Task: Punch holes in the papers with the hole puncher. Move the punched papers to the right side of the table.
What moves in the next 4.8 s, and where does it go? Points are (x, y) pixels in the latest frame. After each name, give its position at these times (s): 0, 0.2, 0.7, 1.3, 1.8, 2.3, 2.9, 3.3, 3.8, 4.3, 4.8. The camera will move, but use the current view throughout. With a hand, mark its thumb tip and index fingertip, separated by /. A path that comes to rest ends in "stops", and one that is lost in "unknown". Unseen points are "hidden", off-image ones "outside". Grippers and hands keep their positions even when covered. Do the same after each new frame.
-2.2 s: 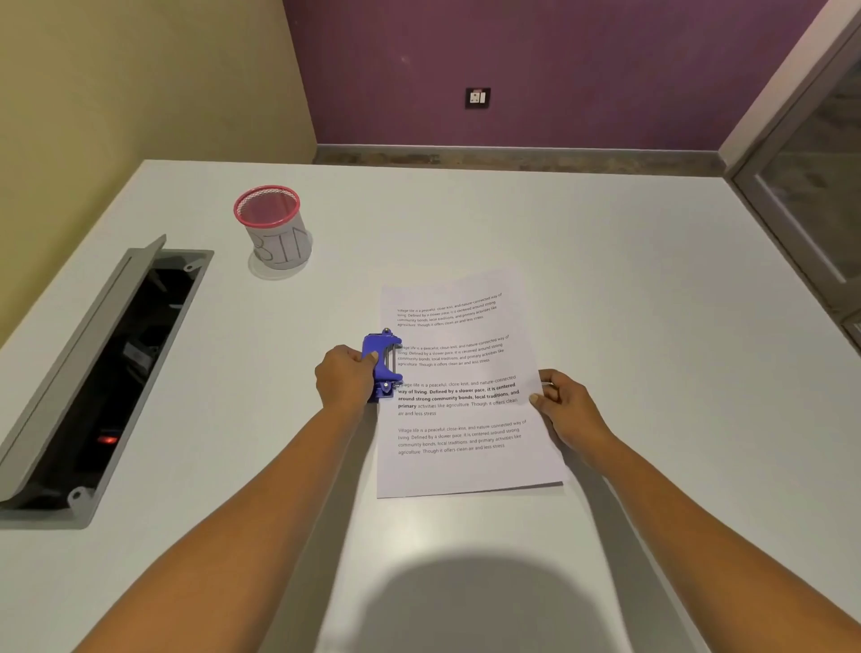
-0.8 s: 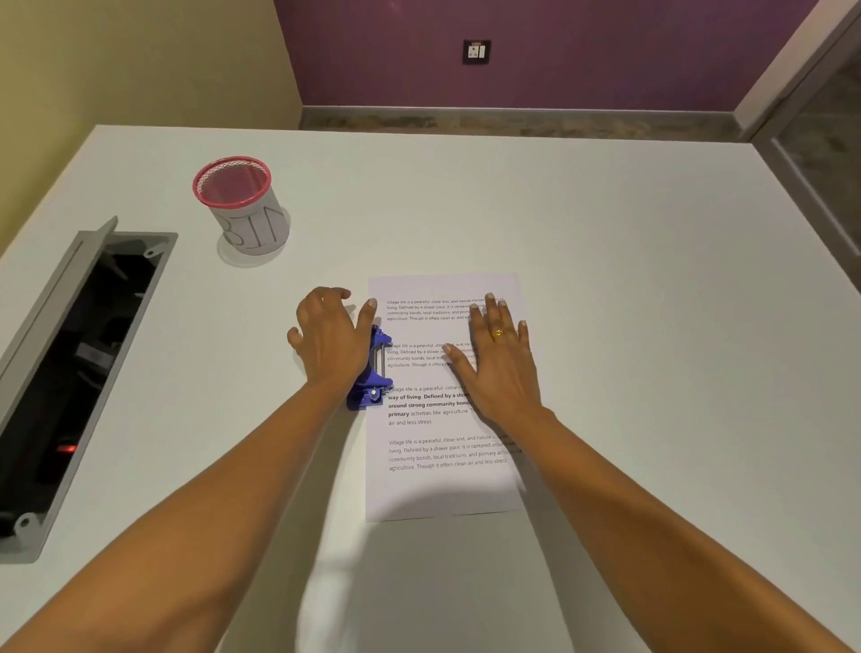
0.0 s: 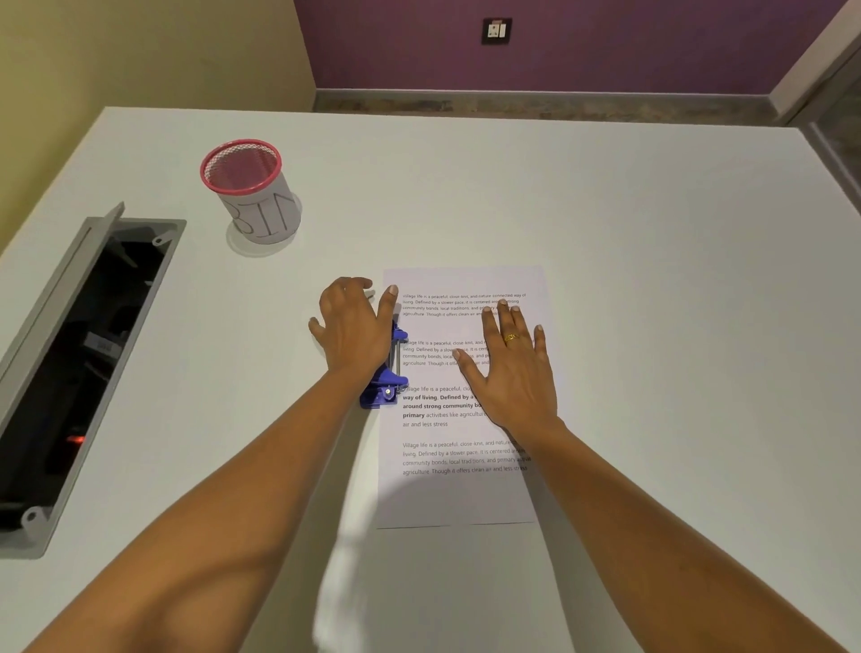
blue hole puncher: (387, 366) (387, 365) (388, 365) (389, 364) (388, 364) (383, 364) (276, 371) stops
left hand: (387, 285)/(367, 284) (380, 288)/(364, 289) (372, 294)/(363, 285) (371, 299)/(364, 286) (382, 291)/(380, 297) (380, 316)/(372, 334) (267, 324)/(251, 331) (399, 339)/(377, 325) (409, 332)/(370, 313) (407, 325)/(401, 337) (397, 373)/(405, 357)

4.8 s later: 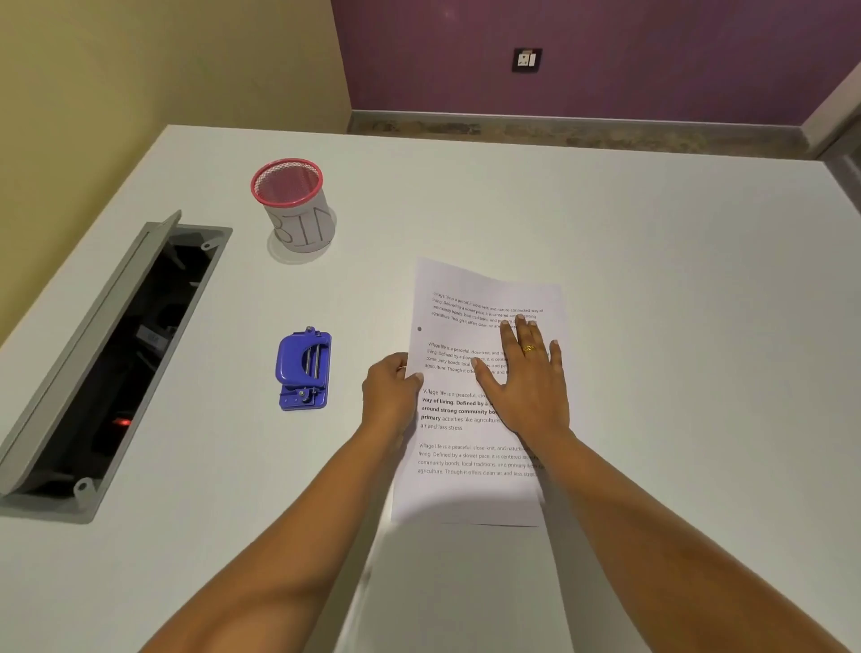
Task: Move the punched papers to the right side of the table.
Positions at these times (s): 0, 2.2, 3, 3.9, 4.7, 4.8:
printed white papers: (484, 390) (641, 360) (803, 250) (802, 235) stops
left hand: (417, 378)/(425, 364) (574, 355)/(595, 349) (757, 273)/(741, 270) (765, 256)/(728, 256) (754, 373)/(714, 358) (721, 392)/(686, 377)
right hand: (477, 358)/(508, 321) (809, 402)/(767, 389) outside outside (841, 385)/(837, 357) (796, 408)/(792, 375)

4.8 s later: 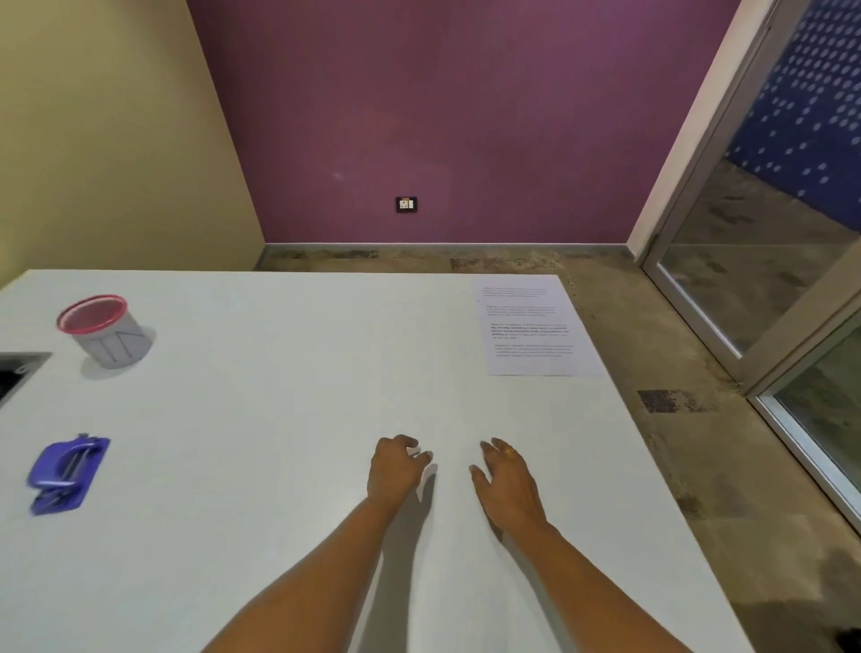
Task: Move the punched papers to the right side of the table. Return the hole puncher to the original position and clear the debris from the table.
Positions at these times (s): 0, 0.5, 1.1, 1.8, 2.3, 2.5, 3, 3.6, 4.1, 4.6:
blue hole puncher: (67, 473) (67, 473) (86, 468) (155, 461) (82, 449) (70, 455) (26, 471) (5, 473) stops
left hand: (428, 453)/(415, 445) (153, 505)/(159, 503) (68, 455)/(69, 456) (135, 448)/(144, 446) (55, 443)/(68, 441) (45, 447)/(57, 445) (3, 463)/(7, 461) (105, 471)/(110, 442) stops
right hand: (476, 459)/(485, 433) (279, 526)/(309, 486) (249, 496)/(279, 458) (249, 496)/(279, 458) (248, 495)/(279, 458) (249, 496)/(279, 458) (249, 492)/(279, 458) (141, 455)/(152, 429) (105, 500)/(119, 475) (139, 491)/(145, 497)

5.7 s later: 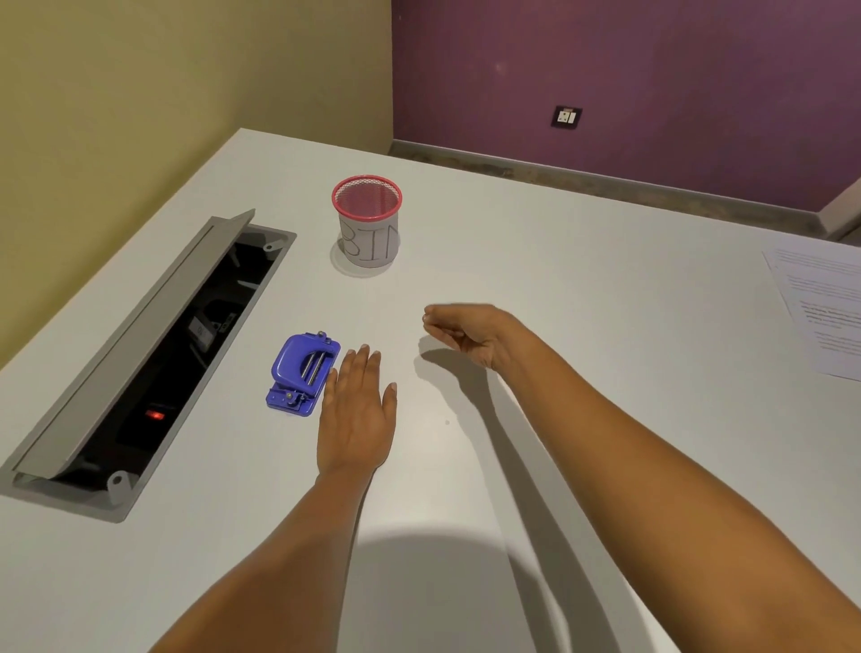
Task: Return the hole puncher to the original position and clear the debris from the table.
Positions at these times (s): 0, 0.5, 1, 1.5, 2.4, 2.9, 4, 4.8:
tiny paper punch scrap: (425, 319) (362, 202) hidden hidden hidden hidden hidden hidden
tiny paper punch scrap: (447, 421) (447, 421) (447, 421) (447, 421) (447, 421) (447, 421) (423, 318) hidden
right hand: (424, 319)/(425, 317) (380, 180)/(368, 176) (396, 210)/(393, 205) (456, 419)/(452, 416) (468, 424)/(454, 435) (470, 410)/(462, 421) (425, 313)/(431, 312) (384, 178)/(370, 174)

